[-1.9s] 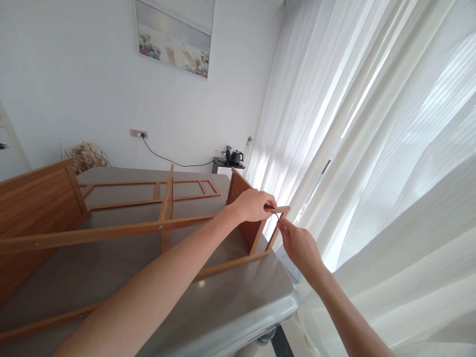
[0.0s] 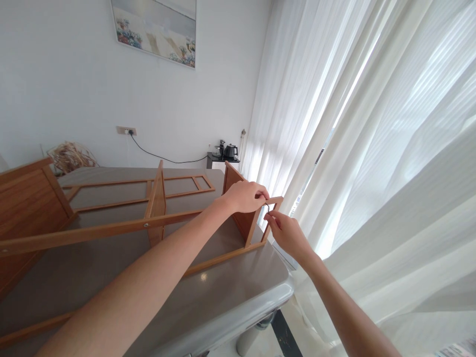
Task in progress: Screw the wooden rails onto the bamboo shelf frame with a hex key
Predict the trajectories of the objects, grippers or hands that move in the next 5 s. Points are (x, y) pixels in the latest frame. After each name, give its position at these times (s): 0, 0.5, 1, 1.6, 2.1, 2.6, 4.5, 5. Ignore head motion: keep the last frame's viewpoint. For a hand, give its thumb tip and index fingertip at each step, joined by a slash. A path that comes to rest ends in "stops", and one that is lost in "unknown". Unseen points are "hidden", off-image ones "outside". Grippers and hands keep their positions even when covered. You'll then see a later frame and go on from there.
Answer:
bamboo shelf frame: (155, 216) (156, 218) (160, 220) stops
small metal hex key: (269, 209) (270, 217) (246, 255) (247, 254) (238, 258) (229, 262) hidden hidden
left hand: (263, 198)/(269, 202) (267, 201)/(269, 198) (268, 203)/(264, 200) (268, 201)/(263, 202) (240, 271)/(236, 280) (102, 310)/(123, 307) outside unknown
right hand: (269, 216)/(266, 225) (268, 226)/(269, 235) (242, 261)/(244, 273) (241, 263)/(242, 274) (242, 264)/(240, 269) (220, 272)/(221, 282) unknown

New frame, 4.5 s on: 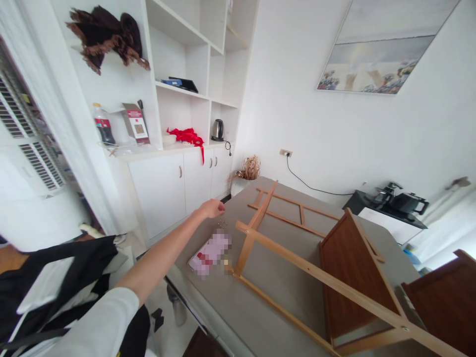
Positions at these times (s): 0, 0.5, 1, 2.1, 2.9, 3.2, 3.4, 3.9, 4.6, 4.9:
bamboo shelf frame: (353, 278) (353, 278) (353, 278) (353, 278) (352, 303) (344, 308) (338, 310) (330, 306) (326, 298) (328, 307)
small metal screw: hidden hidden (268, 194) (284, 314) hidden hidden hidden hidden hidden hidden

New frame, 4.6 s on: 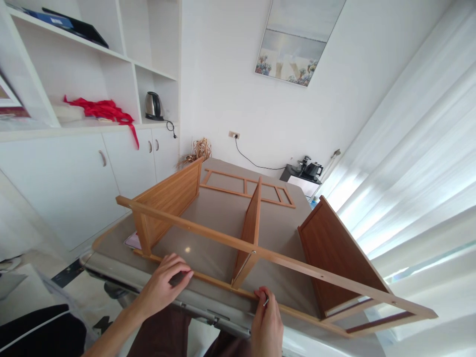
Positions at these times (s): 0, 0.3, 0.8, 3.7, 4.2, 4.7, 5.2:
bamboo shelf frame: (249, 236) (249, 240) (249, 240) (243, 225) (242, 224) (239, 225) (242, 228)
small metal hex key: (266, 301) (265, 301) (330, 348) hidden hidden hidden hidden
small metal screw: hidden hidden (302, 325) hidden hidden hidden (324, 333)
left hand: (189, 272)/(189, 276) (191, 271)/(190, 272) (299, 322)/(300, 322) (319, 321)/(322, 304) (320, 327)/(322, 297) (321, 323)/(325, 315) (322, 324)/(331, 319)
right hand: (262, 296)/(259, 291) (265, 297)/(257, 293) (321, 347)/(308, 344) unknown

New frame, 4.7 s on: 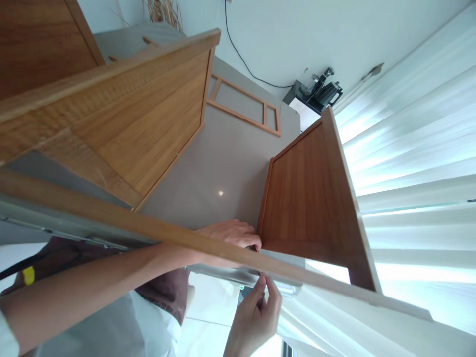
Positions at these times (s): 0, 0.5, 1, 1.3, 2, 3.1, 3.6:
bamboo shelf frame: (134, 124) (143, 133) (145, 132) (138, 132) (154, 132) (139, 127) (141, 124)

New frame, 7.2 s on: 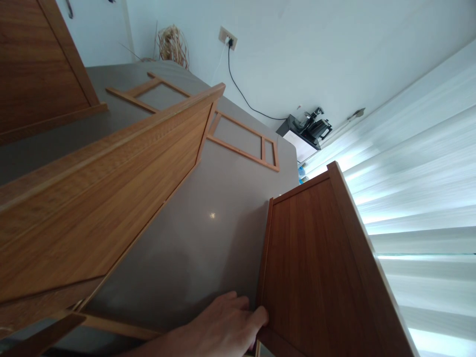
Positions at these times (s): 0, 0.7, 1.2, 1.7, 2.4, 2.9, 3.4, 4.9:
bamboo shelf frame: (119, 198) (119, 195) (125, 183) (123, 181) (124, 177) (128, 178) stops
left hand: (251, 353)/(266, 335) outside/(264, 333) outside/(258, 340) outside/(265, 332) outside/(265, 330) outside/(265, 330) outside/(267, 332) outside/(265, 333)

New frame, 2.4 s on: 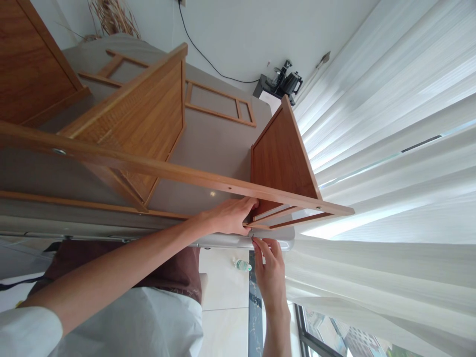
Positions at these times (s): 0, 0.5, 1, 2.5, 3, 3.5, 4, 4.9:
bamboo shelf frame: (138, 129) (140, 130) (141, 132) (141, 132) (143, 133) (144, 133) (148, 132) (154, 139)
small metal hex key: (254, 239) (253, 235) (254, 234) (255, 234) (257, 240) (265, 238) (256, 239) (251, 233)
right hand: (257, 246)/(251, 239) (259, 243)/(253, 237) (259, 242)/(253, 236) (256, 243)/(253, 236) (262, 249)/(257, 242) (263, 243)/(272, 234) (258, 245)/(260, 241) (254, 240)/(256, 236)

